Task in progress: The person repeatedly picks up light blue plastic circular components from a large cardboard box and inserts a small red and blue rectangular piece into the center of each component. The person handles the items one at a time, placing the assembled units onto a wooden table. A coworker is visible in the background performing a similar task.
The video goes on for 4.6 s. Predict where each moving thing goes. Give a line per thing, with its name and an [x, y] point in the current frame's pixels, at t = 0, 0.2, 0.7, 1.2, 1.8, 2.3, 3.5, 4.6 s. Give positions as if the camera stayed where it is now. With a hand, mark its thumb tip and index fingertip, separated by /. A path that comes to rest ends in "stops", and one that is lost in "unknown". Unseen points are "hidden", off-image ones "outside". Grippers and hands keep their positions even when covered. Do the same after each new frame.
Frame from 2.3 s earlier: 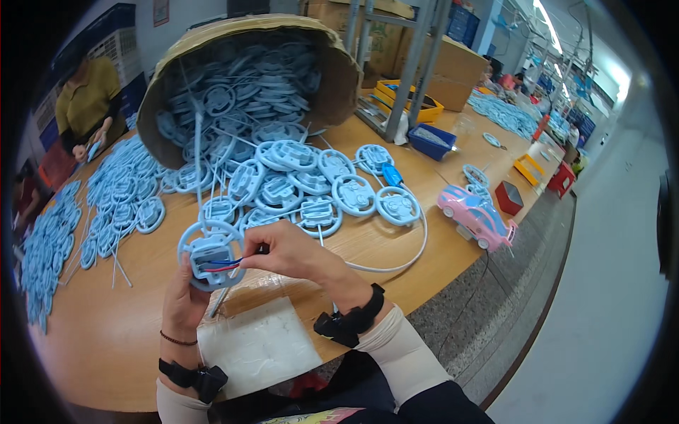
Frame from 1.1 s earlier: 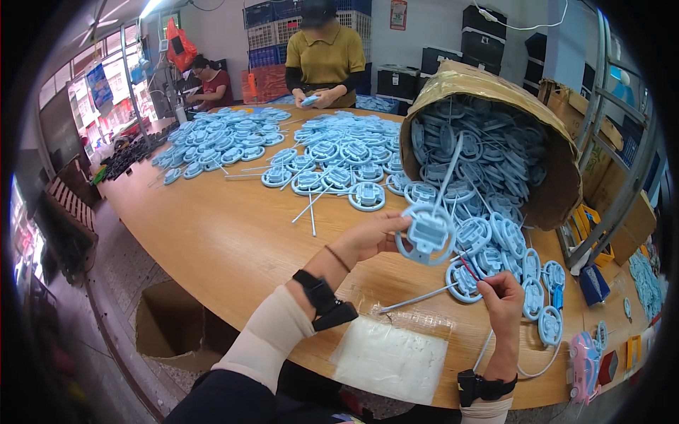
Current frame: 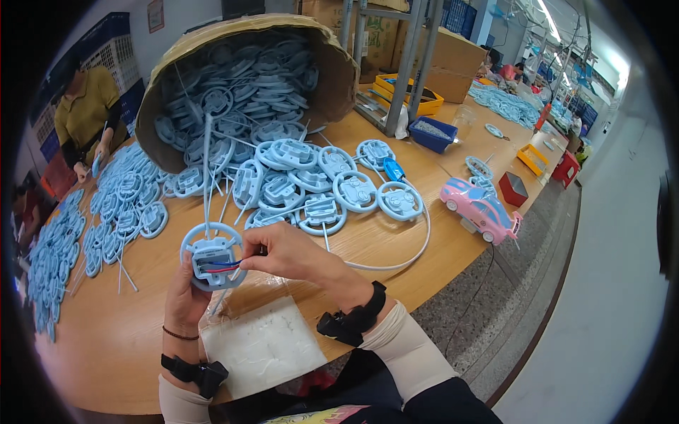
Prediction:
red and blue test leads on white cable: [225, 266] [225, 272] [245, 210] [271, 205] [266, 184] [243, 248] [192, 241] [245, 197]
light blue toy steering wheel: [265, 219] [265, 219] [265, 219] [265, 243] [247, 226] [222, 236] [186, 232] [101, 201]
left hand: [183, 254]/[206, 244] [184, 258]/[206, 247] [149, 198]/[164, 188] [263, 265]/[272, 236] [222, 251]/[235, 229] [197, 245]/[205, 232] [160, 241]/[176, 222] [93, 202]/[106, 205]
right hand: [246, 267]/[250, 258] [246, 273]/[251, 265] [264, 218]/[272, 216] [275, 217]/[281, 207] [271, 205]/[272, 200] [263, 249]/[269, 244] [212, 242]/[218, 234] [266, 204]/[271, 201]

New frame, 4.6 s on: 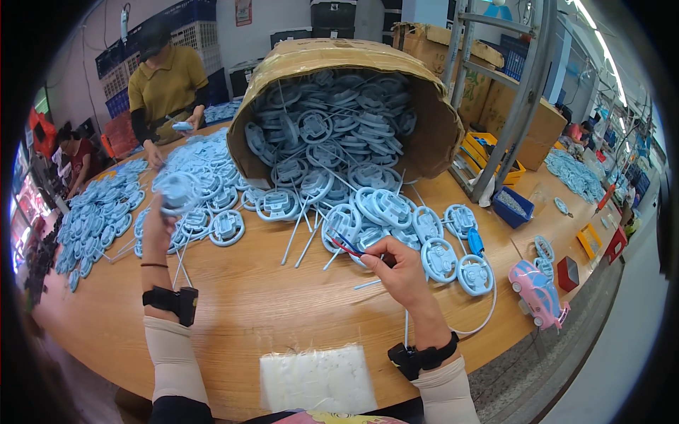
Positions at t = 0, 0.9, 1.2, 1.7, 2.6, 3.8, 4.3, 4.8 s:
red and blue test leads on white cable: [347, 247] [328, 269] [321, 281] [322, 278] [358, 238] [426, 226] [320, 283] [311, 294]
light blue toy steering wheel: hidden [295, 244] [309, 264] [311, 258] hidden hidden hidden hidden
light blue toy steering wheel: [341, 226] [341, 226] [341, 226] [341, 226] [341, 226] [369, 245] [296, 260] [305, 273]
left hand: [166, 191]/[180, 197] [276, 239]/[287, 238] [283, 254]/[295, 246] [283, 254]/[297, 250] [247, 186]/[260, 197] [339, 307]/[341, 285] [271, 264]/[282, 258] [279, 269]/[287, 262]
right hand: [367, 260]/[371, 257] [346, 277]/[353, 274] [339, 283]/[345, 280] [342, 283]/[346, 279] [375, 250]/[378, 247] [396, 250]/[393, 249] [342, 288]/[345, 283] [330, 297]/[335, 292]

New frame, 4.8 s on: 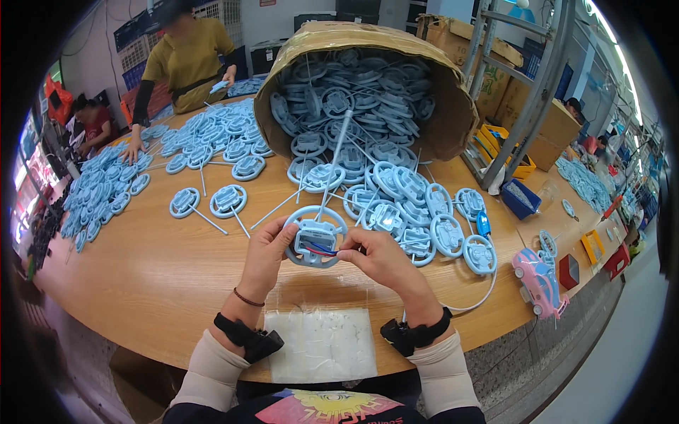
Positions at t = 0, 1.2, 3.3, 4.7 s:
red and blue test leads on white cable: [323, 251] [350, 212] [321, 250] [339, 240]
light blue toy steering wheel: [323, 177] [323, 177] [310, 238] [205, 193]
light blue toy steering wheel: hidden hidden [356, 228] [344, 247]
left hand: [293, 225]/[301, 219] [271, 157]/[278, 154] [281, 230]/[289, 226] [183, 181]/[205, 169]
right hand: [341, 255]/[345, 252] [364, 225]/[368, 222] [340, 255]/[348, 249] [347, 257]/[350, 238]

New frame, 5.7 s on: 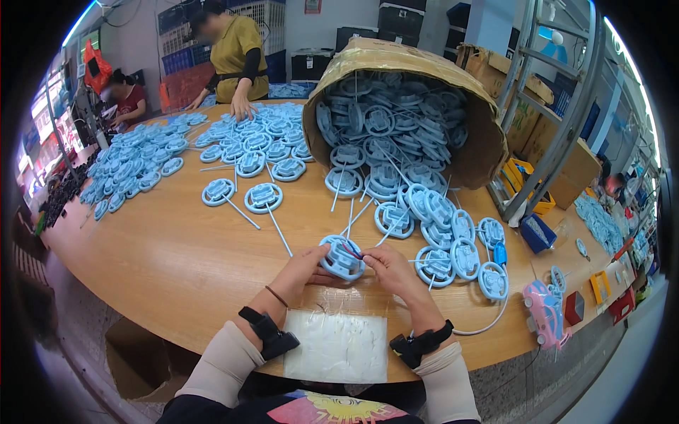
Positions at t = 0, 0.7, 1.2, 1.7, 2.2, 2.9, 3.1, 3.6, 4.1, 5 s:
red and blue test leads on white cable: [353, 250] [355, 269] [349, 271] [335, 273] [340, 269] [347, 271] [348, 268] [343, 271] [334, 268] [351, 244]
left hand: [326, 243]/[335, 254] [324, 246]/[335, 245] [324, 249]/[335, 247] [312, 249]/[323, 247] [314, 243]/[324, 238] [320, 243]/[330, 239] [320, 244]/[332, 240] [323, 250]/[334, 247] [317, 246]/[328, 242] [328, 221]/[348, 223]
right hand: [365, 258]/[361, 249] [367, 269]/[377, 278] [363, 277]/[366, 264] [348, 279]/[348, 265] [354, 276]/[351, 255] [359, 279]/[359, 250] [360, 277]/[361, 250] [353, 279]/[358, 266] [346, 277]/[348, 261] [359, 253]/[358, 255]

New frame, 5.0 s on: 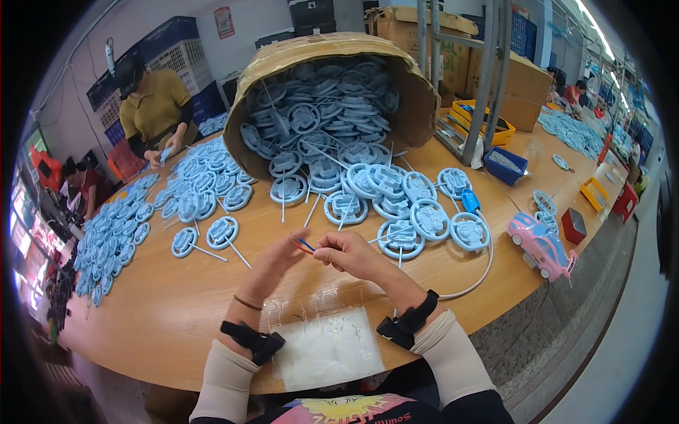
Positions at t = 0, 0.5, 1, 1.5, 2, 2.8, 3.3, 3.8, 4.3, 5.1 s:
red and blue test leads on white cable: [306, 247] [306, 249] [303, 253] [363, 197] [556, 178] [308, 231] [305, 263] [295, 267] [297, 270] [291, 272]
light blue toy steering wheel: [469, 231] [469, 231] [469, 231] [469, 231] [472, 235] [306, 264] [289, 256] [292, 259] stops
left hand: [276, 234]/[301, 228] [294, 236]/[315, 223] [291, 239]/[308, 226] [322, 209]/[330, 182] [479, 257]/[479, 235] [285, 263]/[294, 251] [269, 259]/[278, 253] [273, 260]/[281, 253] [274, 262]/[284, 256] [263, 262]/[281, 252]
right hand: [315, 254]/[316, 256] [316, 254]/[317, 257] [312, 256]/[314, 255] [371, 205]/[371, 196] [539, 196]/[527, 193] [320, 239]/[327, 239] [324, 262]/[329, 257] [326, 267]/[307, 261] [324, 268]/[307, 265] [318, 269]/[300, 267]

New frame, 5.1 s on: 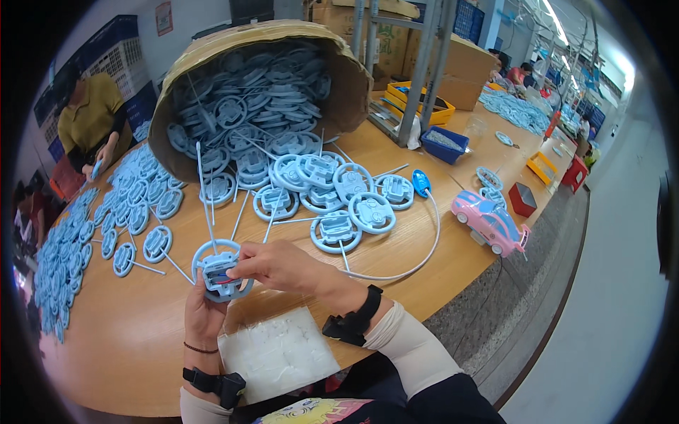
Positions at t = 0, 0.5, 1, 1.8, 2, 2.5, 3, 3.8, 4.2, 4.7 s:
red and blue test leads on white cable: [223, 280] [215, 240] [313, 172] [264, 203] [248, 255] [243, 271] [241, 271] [235, 268] [231, 271] [341, 161]
light blue toy steering wheel: [371, 212] [371, 212] [330, 220] [243, 236] [229, 249] [238, 261] [241, 261] [233, 260] [228, 263] hidden
left hand: [196, 273]/[213, 259] [210, 191]/[218, 181] [334, 216]/[340, 202] [223, 254]/[235, 244] [210, 254]/[222, 251] [214, 257]/[225, 252] [213, 258]/[225, 255] [205, 257]/[222, 248] [198, 260]/[217, 250] [320, 226]/[316, 198]
right hand: [250, 272]/[231, 274] [258, 246]/[236, 235] [315, 195]/[309, 173] [274, 220]/[268, 199] [267, 253]/[250, 244] [269, 264]/[245, 259] [267, 267]/[245, 266] [260, 265]/[242, 265] [256, 266]/[235, 266] [353, 178]/[347, 153]

